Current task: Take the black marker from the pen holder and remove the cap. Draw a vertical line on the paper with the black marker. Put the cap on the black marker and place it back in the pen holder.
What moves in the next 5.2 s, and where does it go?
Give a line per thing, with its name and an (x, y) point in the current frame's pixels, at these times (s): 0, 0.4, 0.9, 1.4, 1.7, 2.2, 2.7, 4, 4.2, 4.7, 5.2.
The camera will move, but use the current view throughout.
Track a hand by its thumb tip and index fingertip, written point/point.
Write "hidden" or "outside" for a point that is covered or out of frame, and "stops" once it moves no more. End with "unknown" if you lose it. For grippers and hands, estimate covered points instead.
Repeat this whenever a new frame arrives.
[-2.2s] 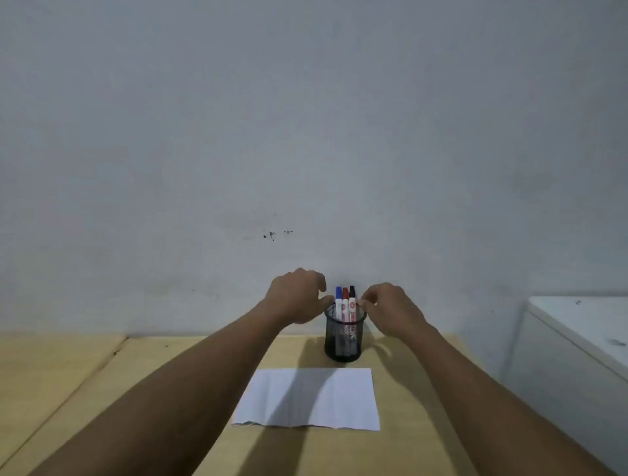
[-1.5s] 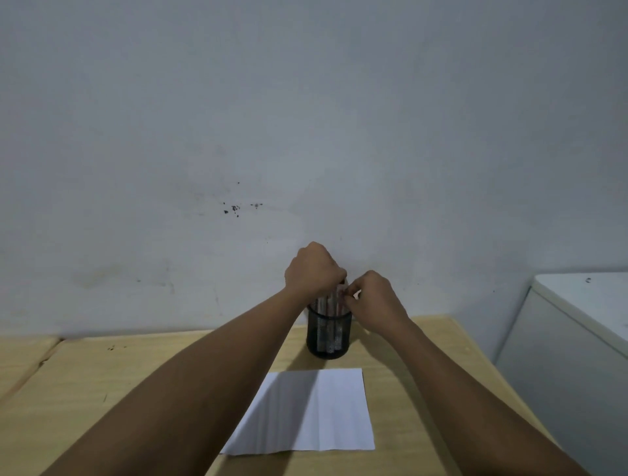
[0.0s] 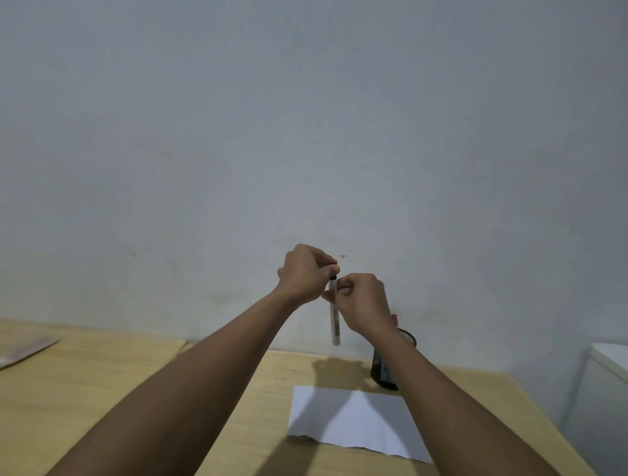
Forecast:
black marker with white barrel: (335, 312) (332, 321) (332, 338) (334, 353) (331, 351) (321, 349) (325, 359) (327, 353) (339, 332) (377, 316) (418, 283)
black marker cap: (333, 275) (330, 286) (318, 286) (279, 358) (280, 365) (279, 368) (279, 368) (279, 368) (279, 368) (318, 329) (371, 299)
left hand: (337, 269)/(338, 269) (329, 279)/(330, 280) (321, 278)/(320, 279) (285, 357)/(284, 352) (285, 364)/(278, 344) (301, 410)/(301, 391) (294, 413)/(298, 396) (294, 418)/(296, 400) (296, 385)/(281, 366) (315, 330)/(317, 325) (374, 306)/(374, 298)
right hand: (328, 292)/(332, 299) (328, 304)/(334, 313) (323, 322)/(327, 323) (334, 334)/(339, 328) (338, 333)/(332, 326) (301, 354)/(302, 363) (303, 368)/(302, 377) (306, 361)/(305, 370) (319, 333)/(316, 343) (355, 314)/(350, 325) (387, 282)/(379, 298)

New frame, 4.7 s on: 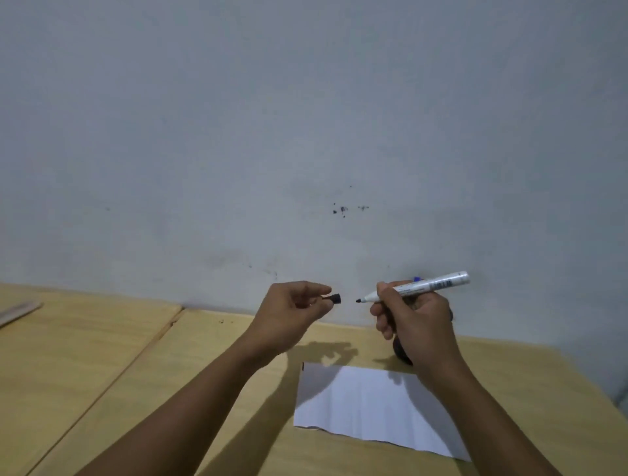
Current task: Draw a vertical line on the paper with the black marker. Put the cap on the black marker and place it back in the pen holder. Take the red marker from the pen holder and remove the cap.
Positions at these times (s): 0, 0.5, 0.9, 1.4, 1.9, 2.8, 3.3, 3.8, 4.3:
black marker with white barrel: (414, 288) (483, 243) (448, 251) (444, 294) (434, 316) (427, 317) stops
black marker cap: (333, 298) (405, 265) (411, 258) (450, 263) (437, 289) hidden hidden hidden (429, 285)
red marker with white barrel: (422, 316) (422, 316) (422, 316) (422, 316) (423, 323) (385, 248) (414, 249) (394, 278) (389, 321)
red marker cap: (424, 286) (424, 286) (424, 286) (424, 286) (406, 268) (355, 218) (349, 240) (314, 267) hidden
left hand: (329, 303)/(331, 295) (416, 277)/(416, 266) (427, 262)/(428, 247) (435, 274)/(435, 267) (430, 279)/(432, 276) (352, 200)/(357, 206) (346, 230)/(349, 233) (311, 253)/(315, 263) (286, 339)/(284, 323)
right hand: (381, 283)/(376, 297) (439, 242)/(425, 266) (444, 264)/(456, 240) (443, 278)/(456, 244) (445, 293)/(440, 268) (388, 264)/(390, 261) (382, 241)/(376, 239) (363, 277)/(362, 264) (361, 324)/(364, 314)

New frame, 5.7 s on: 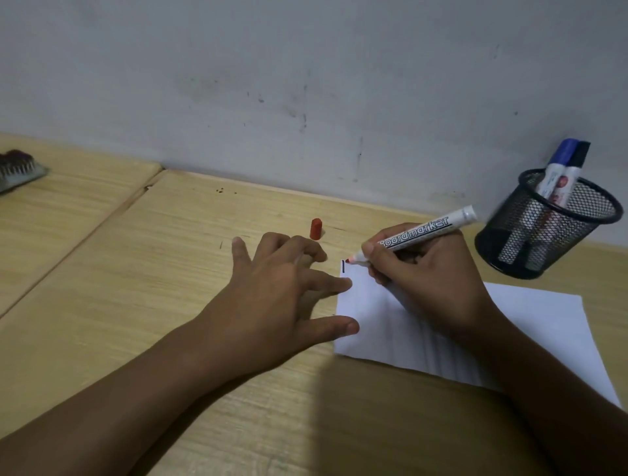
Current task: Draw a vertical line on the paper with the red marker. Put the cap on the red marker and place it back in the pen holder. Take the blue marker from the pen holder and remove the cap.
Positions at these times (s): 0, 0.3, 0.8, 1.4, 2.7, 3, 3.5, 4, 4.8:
red marker with white barrel: (413, 237) (412, 235) (415, 237) (495, 197) hidden hidden outside outside (570, 210)
red marker cap: (316, 229) (316, 229) (316, 229) (316, 229) hidden hidden outside outside hidden
blue marker with white barrel: (538, 201) (538, 201) (538, 201) (538, 201) (538, 201) (538, 201) (538, 201) (547, 204) outside
blue marker cap: (564, 152) (564, 152) (564, 152) (564, 152) (564, 152) (564, 152) (564, 152) (568, 153) outside
left hand: (361, 321)/(352, 280) (362, 321)/(353, 282) (361, 321)/(354, 280) (371, 292)/(327, 209) unknown
right hand: (367, 246)/(366, 254) (366, 247)/(364, 253) (367, 252)/(368, 264) (441, 191)/(437, 200) unknown

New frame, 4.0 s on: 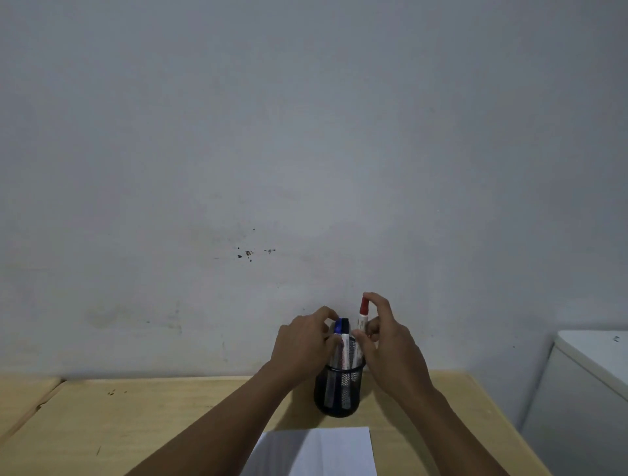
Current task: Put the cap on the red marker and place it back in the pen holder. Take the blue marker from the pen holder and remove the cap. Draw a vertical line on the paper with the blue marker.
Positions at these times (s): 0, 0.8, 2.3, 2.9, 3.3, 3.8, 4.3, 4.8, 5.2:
red marker with white barrel: (360, 336) (346, 363) stops
red marker cap: (364, 305) hidden (349, 324) stops
blue marker with white barrel: (335, 360) (316, 291) (276, 381) (252, 403) (265, 405) (264, 404) (264, 405) (275, 389) (300, 367)
blue marker cap: (338, 326) (277, 261) (174, 415) (174, 426) (174, 426) (174, 426) (174, 426) (178, 424) (210, 387)
left hand: (343, 329)/(339, 311) (288, 261)/(281, 253) (179, 414)/(177, 406) outside/(192, 448) outside/(207, 454) outside/(205, 470) outside/(206, 468) outside/(180, 434) (185, 408)/(182, 416)
right hand: (352, 328)/(364, 292) (327, 310)/(327, 300) (241, 404)/(248, 383) (212, 414)/(209, 413) (220, 422)/(220, 426) (215, 427)/(219, 437) (215, 431)/(217, 440) (230, 403)/(227, 410) (254, 377)/(250, 382)

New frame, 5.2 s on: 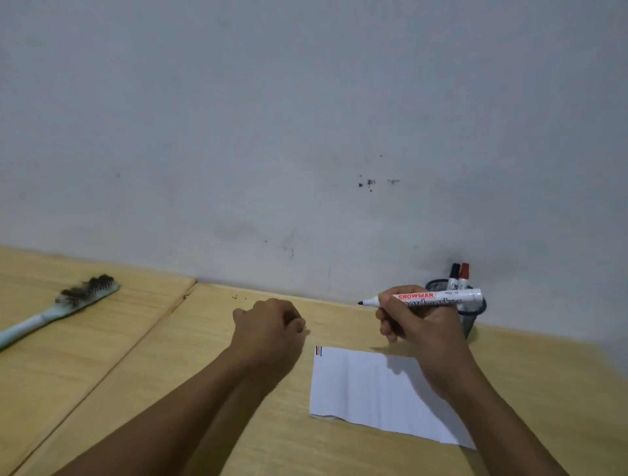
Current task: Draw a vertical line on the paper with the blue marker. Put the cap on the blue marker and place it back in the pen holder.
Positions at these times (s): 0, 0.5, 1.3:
blue marker with white barrel: (422, 298) (536, 244) (515, 242)
blue marker cap: (339, 300) (420, 242) (491, 222)
left hand: (304, 316)/(301, 323) (426, 246)/(431, 238) (519, 242)/(522, 193)
right hand: (382, 298)/(379, 301) (470, 234)/(456, 246) (500, 243)/(503, 232)

